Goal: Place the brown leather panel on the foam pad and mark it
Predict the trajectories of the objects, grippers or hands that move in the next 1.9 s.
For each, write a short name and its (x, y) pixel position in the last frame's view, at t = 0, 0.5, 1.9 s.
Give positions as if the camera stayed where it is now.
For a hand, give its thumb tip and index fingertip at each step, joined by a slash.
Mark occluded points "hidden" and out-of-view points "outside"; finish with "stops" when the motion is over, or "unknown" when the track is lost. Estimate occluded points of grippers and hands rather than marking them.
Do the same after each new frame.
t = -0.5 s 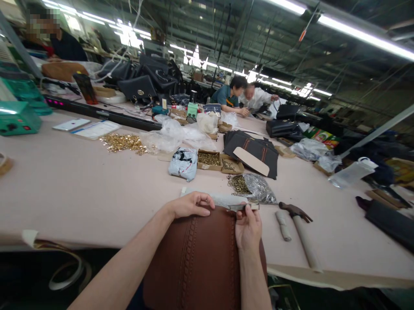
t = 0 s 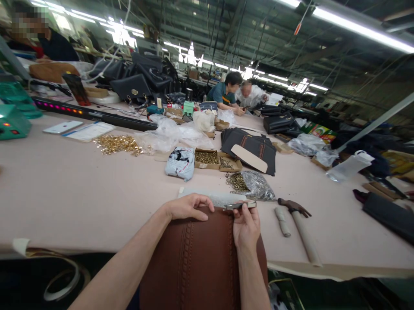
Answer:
slim metal marking tool: (241, 205) (236, 211) (235, 211)
left hand: (211, 221)/(213, 213) (210, 221)/(210, 211) (211, 213)/(208, 208)
right hand: (245, 205)/(246, 202) (242, 207)/(241, 210) (242, 207)/(241, 209)

